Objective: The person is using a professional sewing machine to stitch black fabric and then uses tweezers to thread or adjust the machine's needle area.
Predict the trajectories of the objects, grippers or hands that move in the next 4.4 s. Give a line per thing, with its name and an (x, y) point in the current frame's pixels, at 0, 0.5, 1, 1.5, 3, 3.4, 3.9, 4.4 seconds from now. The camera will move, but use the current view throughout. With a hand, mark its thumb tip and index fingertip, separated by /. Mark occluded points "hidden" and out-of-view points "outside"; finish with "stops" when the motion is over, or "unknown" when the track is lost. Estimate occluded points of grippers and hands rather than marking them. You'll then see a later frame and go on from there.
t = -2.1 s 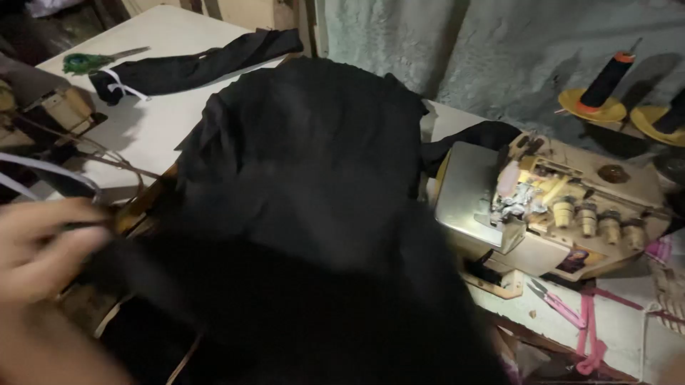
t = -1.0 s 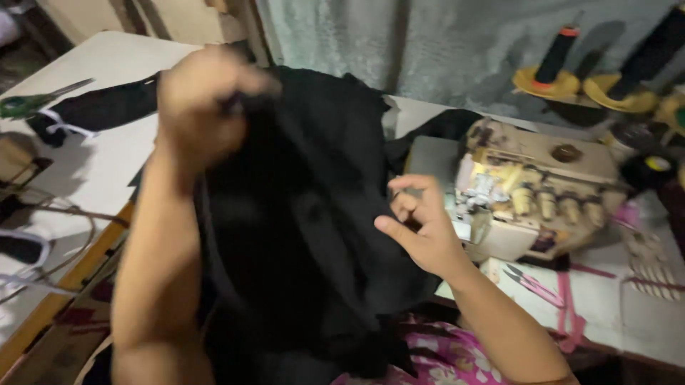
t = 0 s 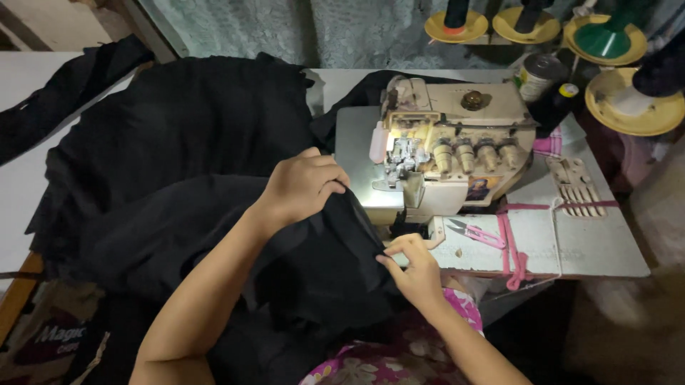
black fabric panel: (289, 262) (289, 262) (296, 261) (300, 255) (297, 239) (316, 237) (323, 228) (318, 205)
left hand: (341, 187)/(342, 185) (338, 191)/(340, 187) (338, 183)/(338, 179) (352, 173)/(348, 171) (407, 217)/(410, 183) (279, 260)/(268, 247) (261, 185)/(258, 185) (266, 110)/(262, 111)
right hand: (381, 258)/(390, 252) (375, 270)/(384, 265) (390, 271)/(398, 267) (396, 269)/(403, 267) (408, 282)/(409, 287) (397, 323)/(397, 319) (384, 292)/(407, 301) (386, 226)/(391, 231)

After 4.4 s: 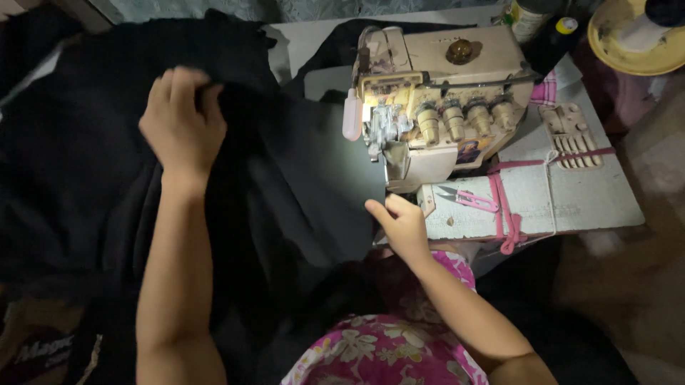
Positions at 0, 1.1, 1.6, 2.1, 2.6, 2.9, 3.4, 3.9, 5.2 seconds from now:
pink thread snips: (469, 199) (469, 199) (469, 199) (469, 199) (469, 199) (469, 199) (469, 199) (469, 199) (405, 182)
black fabric panel: (289, 192) (303, 222) (305, 221) (302, 220) (304, 212) (307, 211) (292, 204) (269, 190) (243, 222)
left hand: (207, 85)/(202, 87) (390, 293)/(385, 278) (391, 299)/(396, 291) (392, 310)/(405, 299) (393, 297)/(405, 291) (368, 288)/(368, 280) (354, 252)/(366, 239) (340, 170)/(357, 160) (322, 174)/(314, 172)
right hand: (368, 205)/(375, 210) (402, 277)/(402, 266) (410, 297)/(405, 287) (411, 300)/(403, 291) (409, 286)/(408, 285) (406, 295)/(404, 295) (396, 251)/(396, 236) (388, 167)/(406, 176) (398, 185)/(403, 176)

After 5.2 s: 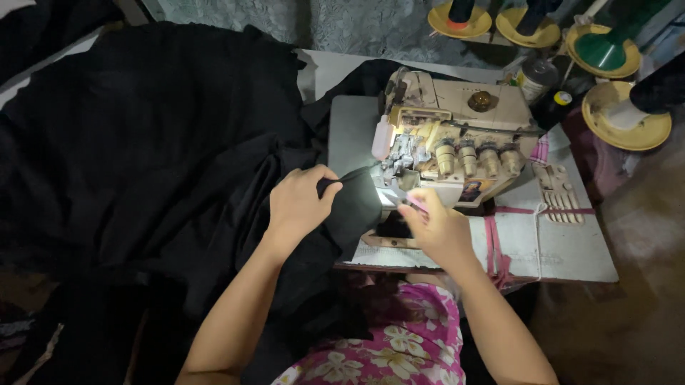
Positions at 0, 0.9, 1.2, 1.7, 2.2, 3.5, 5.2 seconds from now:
pink thread snips: (412, 204) (465, 230) (469, 235) stops
black fabric panel: (257, 219) (301, 214) (355, 247) hidden hidden hidden hidden
black fabric panel: hidden hidden hidden (188, 151) (154, 168) (199, 263) (267, 181)
left hand: (339, 185)/(331, 182) (436, 242)/(445, 229) (500, 298)/(513, 277) (286, 221)/(269, 209) (274, 228)/(262, 223) (82, 293)/(84, 268) unknown
right hand: (407, 205)/(411, 198) (450, 258)/(471, 228) (632, 334)/(632, 325) unknown

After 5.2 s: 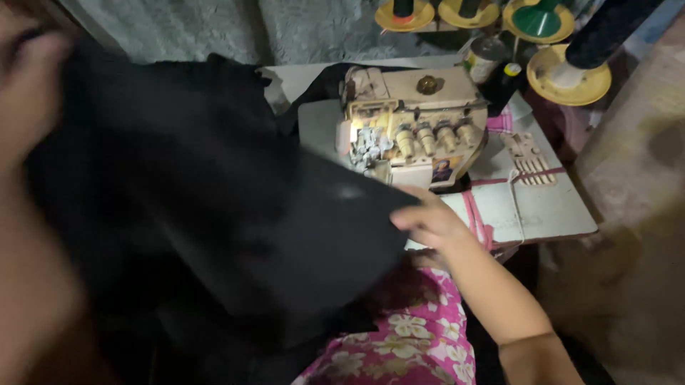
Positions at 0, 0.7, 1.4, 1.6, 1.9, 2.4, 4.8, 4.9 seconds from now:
black fabric panel: (236, 203) (222, 222) (246, 245) stops
black fabric panel: hidden hidden (217, 382) (217, 382) outside (213, 380) (257, 271) (264, 246)
right hand: (399, 227)/(381, 202) (358, 235)/(377, 206) (372, 305)/(372, 297) (361, 312)/(361, 306) (345, 320)/(343, 313) (338, 329)/(331, 312) (403, 208)/(406, 202) (364, 194)/(362, 186)

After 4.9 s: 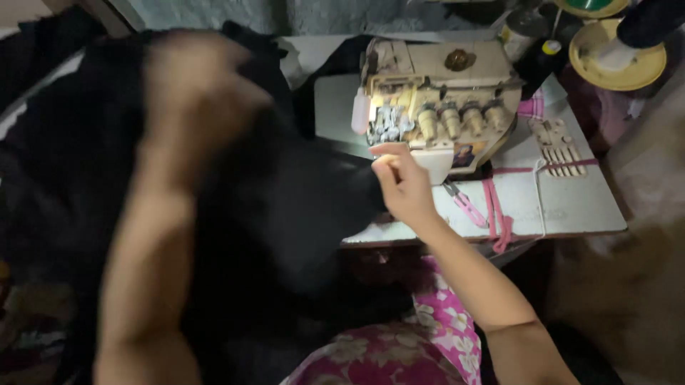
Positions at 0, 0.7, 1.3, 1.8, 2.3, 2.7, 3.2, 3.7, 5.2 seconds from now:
black fabric panel: (326, 144) (326, 144) (247, 160) (245, 163) (246, 169) (251, 168) (253, 168) (250, 165) (238, 176)
black fabric panel: (273, 214) (279, 199) (303, 208) (309, 205) (310, 210) (292, 202) (288, 194) (298, 199) (281, 208)
left hand: (244, 102)/(240, 74) (391, 184)/(390, 179) (368, 136)/(360, 135) (366, 135)/(356, 132) (368, 152)/(354, 150) (367, 173)/(372, 154) (362, 166)/(363, 142) (351, 145)/(356, 120) (387, 217)/(387, 211)
right hand: (381, 164)/(380, 155) (375, 206)/(375, 191) (373, 206)/(377, 210) (374, 202)/(388, 202) (375, 225)/(394, 217) (379, 220)/(396, 213) (380, 205)/(396, 203) (377, 178)/(398, 184) (387, 180)/(387, 168)

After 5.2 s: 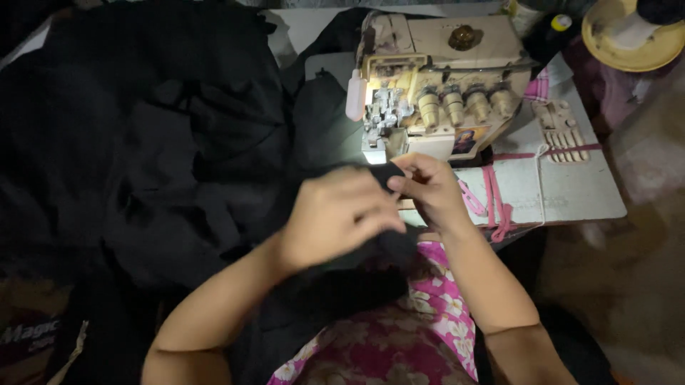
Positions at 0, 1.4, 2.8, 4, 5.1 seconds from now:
black fabric panel: (230, 182) (196, 185) (199, 185) (186, 179) (233, 164)
black fabric panel: (278, 219) (276, 214) (278, 218) (278, 226) (277, 197)
left hand: (395, 226)/(394, 220) (328, 141)/(327, 134) (319, 140)/(316, 140) (336, 131)/(332, 126) (380, 165)/(372, 144)
right hand: (391, 180)/(391, 167) (375, 194)/(383, 196) (377, 186)/(381, 184) (349, 211)/(350, 207) (384, 204)/(381, 198)

